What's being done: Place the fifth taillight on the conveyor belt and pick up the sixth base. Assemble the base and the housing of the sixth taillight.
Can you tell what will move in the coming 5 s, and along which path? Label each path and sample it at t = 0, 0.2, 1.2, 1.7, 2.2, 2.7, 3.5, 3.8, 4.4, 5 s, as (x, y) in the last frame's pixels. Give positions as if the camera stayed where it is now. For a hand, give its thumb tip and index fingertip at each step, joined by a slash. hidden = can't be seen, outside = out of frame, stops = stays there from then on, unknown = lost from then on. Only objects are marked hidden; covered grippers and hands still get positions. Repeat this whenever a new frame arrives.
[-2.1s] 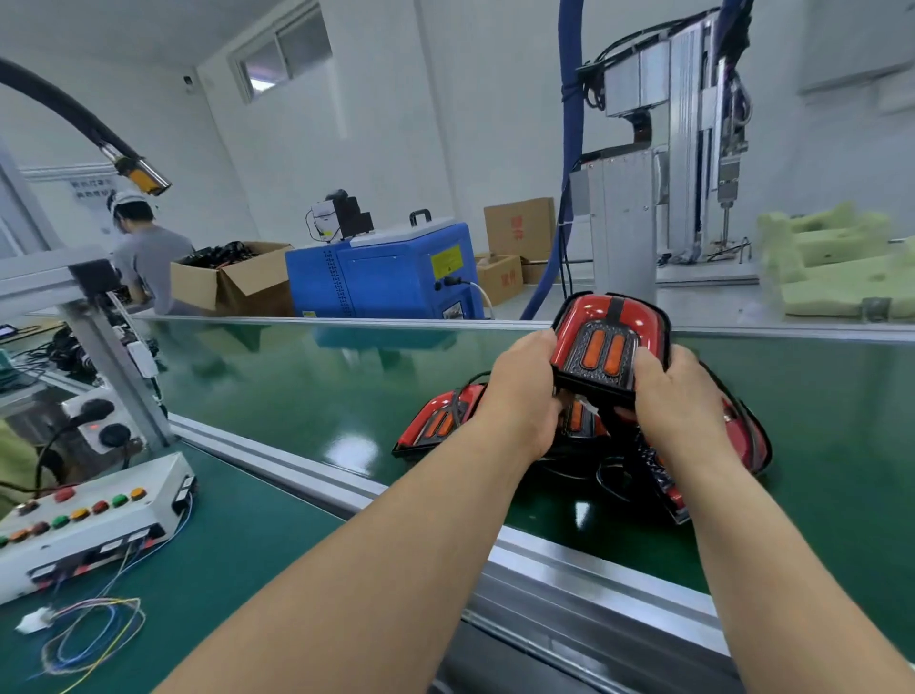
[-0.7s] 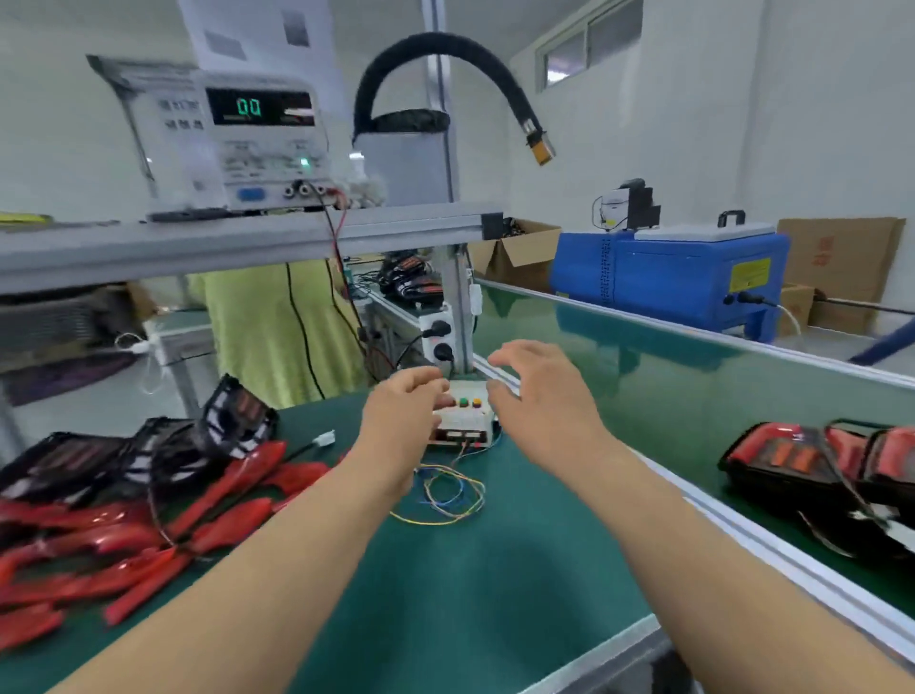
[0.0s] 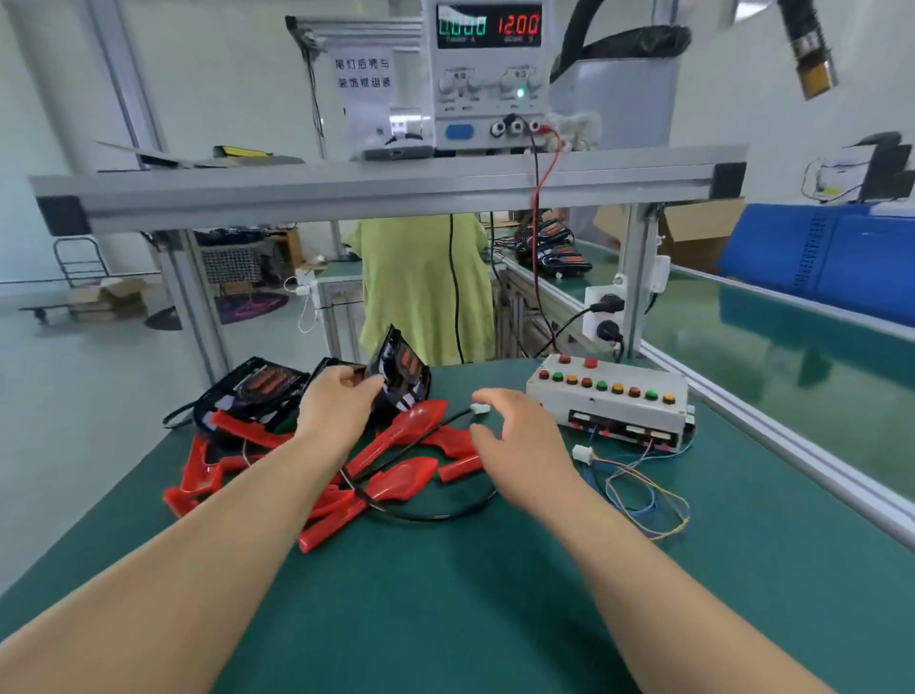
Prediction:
black taillight base with cable: (400, 372) (400, 372) (470, 363) (550, 365) (521, 382) (479, 461) (517, 509) (505, 512) (496, 504) (506, 520)
curved red housing piece: (375, 497) (375, 497) (375, 497) (375, 497) (375, 497) (375, 497) (349, 477) (378, 421) (507, 527) (485, 512)
left hand: (378, 370)/(357, 370) (387, 365)/(352, 377) (433, 410)/(449, 416) (469, 477)/(428, 507) (391, 419)/(394, 444) (357, 412)/(379, 433) (334, 503)/(330, 509) (378, 440)/(377, 440) (507, 522)/(514, 480) (485, 507)/(475, 474)
right hand: (475, 425)/(468, 393) (482, 434)/(477, 400) (495, 384)/(463, 388) (564, 372)/(534, 353) (555, 369)/(512, 361) (516, 409)/(477, 425) (531, 432)/(500, 443) (522, 451)/(512, 487) (496, 446)/(498, 488) (526, 481)/(536, 470)

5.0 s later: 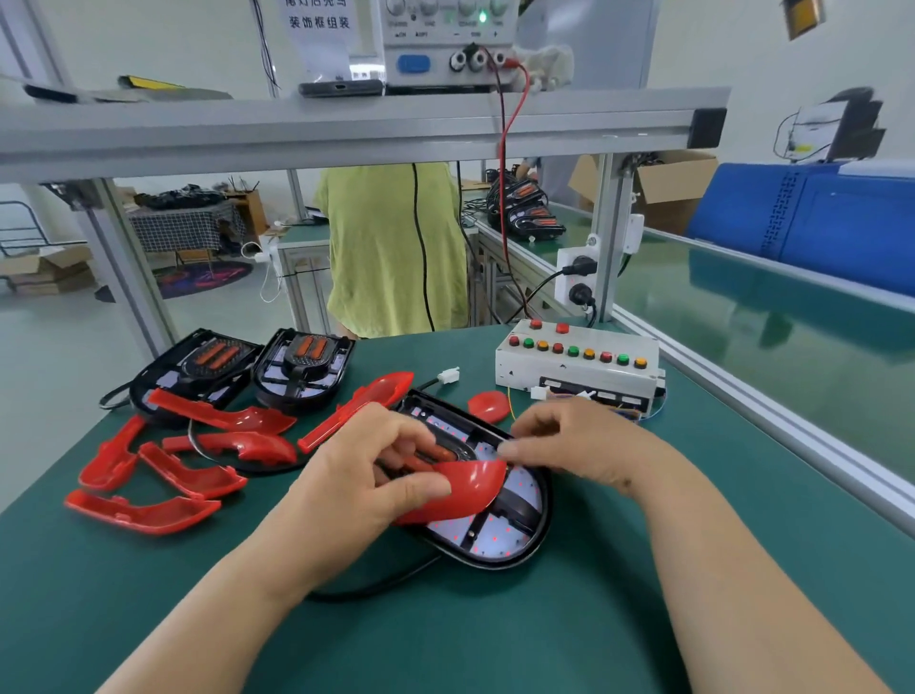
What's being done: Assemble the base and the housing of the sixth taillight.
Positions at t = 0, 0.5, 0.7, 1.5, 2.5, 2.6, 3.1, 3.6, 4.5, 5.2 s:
black taillight base with cable: (475, 494) (464, 493) (465, 493) (465, 441) (441, 421) (442, 420) (441, 423) (442, 424) stops
curved red housing piece: (450, 489) (450, 617) (450, 617) (470, 460) (460, 443) (461, 445) (460, 445) (458, 444) (460, 449) (460, 459)
left hand: (449, 485)/(437, 450) (403, 426)/(436, 399) (416, 435)/(444, 409) (418, 487)/(416, 499) (408, 462)/(420, 445) (409, 464)/(426, 442) (400, 460)/(421, 435) (402, 463)/(420, 438) (405, 469)/(424, 444) (410, 481)/(427, 462)
right hand: (494, 455)/(505, 442) (441, 443)/(429, 433) (451, 438)/(460, 445) (526, 440)/(540, 452) (512, 374)/(478, 388) (512, 373)/(475, 389) (508, 377)/(469, 387) (506, 380)/(471, 387) (510, 384)/(472, 391) (468, 427)/(466, 399)

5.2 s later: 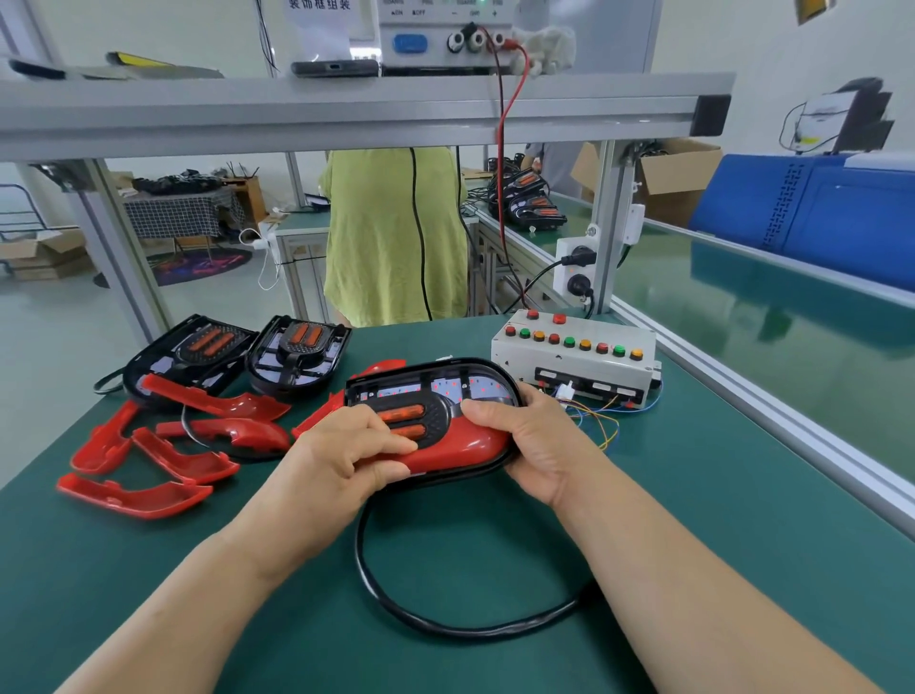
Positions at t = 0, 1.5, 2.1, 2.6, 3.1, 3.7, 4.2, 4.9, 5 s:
black taillight base with cable: (430, 419) (430, 405) (441, 412) (466, 435) (466, 435) (457, 442) (445, 447) (429, 454) (432, 452)
curved red housing piece: (450, 448) (430, 434) (442, 446) (470, 470) (472, 469) (463, 475) (454, 483) (444, 493) (442, 491)
curved red housing piece: (230, 432) (230, 432) (230, 432) (230, 432) (230, 432) (235, 445) (313, 390) (413, 417) (417, 416)
left hand: (401, 469)/(418, 450) (370, 433)/(384, 447) (373, 459)/(391, 461) (385, 457)/(390, 472) (248, 443)/(252, 398) (249, 449)/(263, 415) (353, 405)/(355, 345) (410, 419)/(416, 376) (371, 415)/(388, 387)
right hand: (459, 416)/(459, 388) (468, 418)/(458, 381) (477, 419)/(467, 380) (501, 396)/(488, 387) (498, 399)/(481, 398) (489, 403)/(472, 406) (491, 386)/(461, 394) (461, 414)/(451, 397) (464, 402)/(453, 398)

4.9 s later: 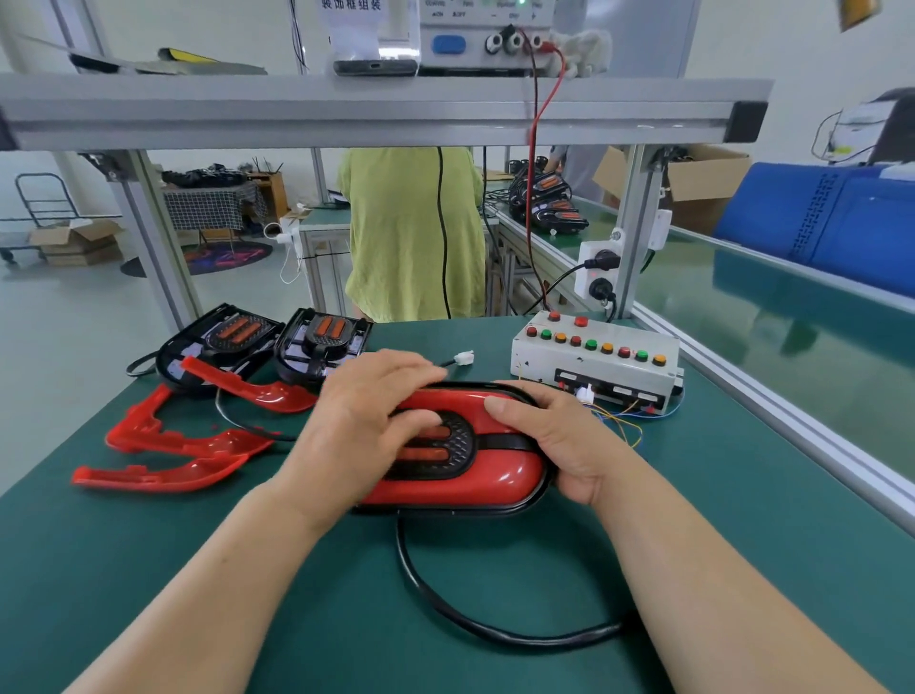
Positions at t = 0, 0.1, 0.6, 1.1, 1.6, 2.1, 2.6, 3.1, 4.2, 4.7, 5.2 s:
curved red housing piece: (455, 403) (460, 403) (465, 406) (481, 406) (457, 408) (469, 409) (460, 407) (455, 415) (453, 413) (458, 413) (469, 414)
left hand: (435, 412)/(442, 370) (396, 407)/(414, 380) (392, 400)/(410, 379) (399, 401)/(420, 380) (397, 398)/(419, 380) (402, 404)/(423, 385) (403, 399)/(415, 367) (390, 379)/(430, 411) (395, 380)/(420, 404) (386, 378)/(420, 405) (380, 383)/(422, 416)
right hand: (485, 410)/(474, 393) (488, 398)/(476, 394) (527, 363)/(485, 391) (525, 364)/(486, 392) (476, 415)/(467, 407) (481, 419)/(470, 412) (479, 414)/(470, 409) (480, 419)/(471, 415) (479, 418)/(470, 409) (494, 381)/(469, 405) (502, 385)/(482, 406)

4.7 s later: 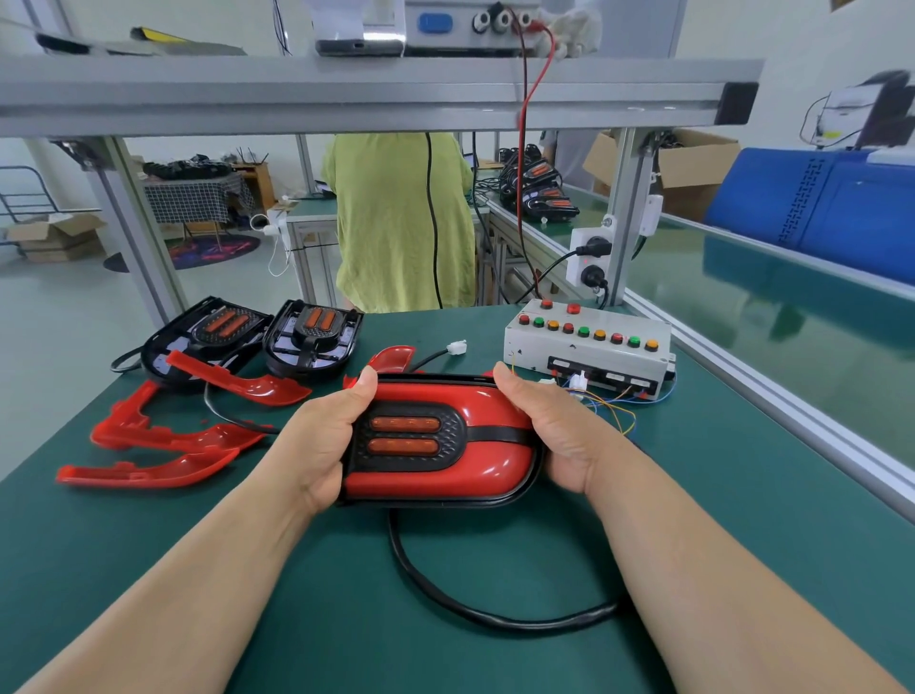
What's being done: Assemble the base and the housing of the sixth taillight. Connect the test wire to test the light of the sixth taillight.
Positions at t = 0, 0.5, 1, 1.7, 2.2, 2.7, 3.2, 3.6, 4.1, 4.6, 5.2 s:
black taillight base with cable: (440, 439) (447, 441) (440, 444) (408, 412) (400, 405) (400, 410) (409, 415) (428, 434) (484, 457) (472, 471) (472, 471)
curved red housing piece: (449, 477) (456, 478) (448, 478) (417, 428) (409, 415) (409, 419) (417, 430) (438, 456) (490, 480) (480, 484) (480, 484)
curved red housing piece: (450, 399) (459, 401) (452, 402) (410, 370) (400, 360) (403, 364) (411, 369) (432, 389) (491, 412) (488, 421) (488, 421)
left hand: (378, 368)/(413, 395) (372, 374)/(415, 406) (369, 379)/(402, 414) (331, 371)/(347, 400) (325, 372)/(341, 401) (326, 372)/(343, 400) (331, 371)/(353, 397) (349, 375)/(380, 405) (407, 392)/(421, 422) (461, 386)/(453, 386) (330, 321)/(347, 321)
right hand: (487, 369)/(462, 394) (495, 373)/(475, 395) (557, 357)/(539, 381) (579, 389)/(570, 369) (640, 353)/(617, 342) (631, 391)/(619, 393) (623, 409)/(626, 411) (592, 322)/(570, 336) (525, 371)/(509, 388) (492, 398)/(482, 415) (525, 395)/(521, 395)

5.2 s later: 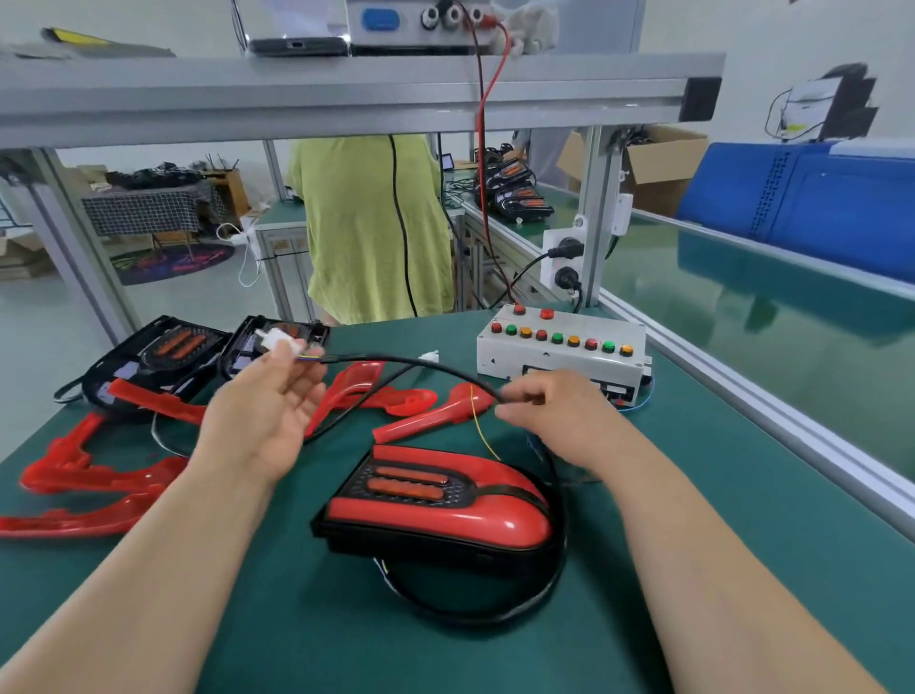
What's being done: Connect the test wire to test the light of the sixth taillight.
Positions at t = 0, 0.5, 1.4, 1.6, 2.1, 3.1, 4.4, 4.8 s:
test wires with white connector: (560, 461) (547, 437) (514, 400) (492, 425) (495, 436) (490, 401) (465, 390) (460, 396)
left hand: (284, 341)/(303, 340) (256, 358)/(270, 352) (326, 369)/(330, 350) (325, 371)/(328, 354) (321, 383)/(327, 366) (394, 378)/(415, 383) (420, 386)/(428, 387) (428, 393)/(434, 387)
right hand: (496, 411)/(492, 411) (530, 398)/(526, 400) (498, 376)/(505, 374) (443, 454)/(457, 428) (473, 440)/(470, 448) (474, 407)/(459, 402) (451, 403)/(451, 380) (446, 415)/(449, 357)

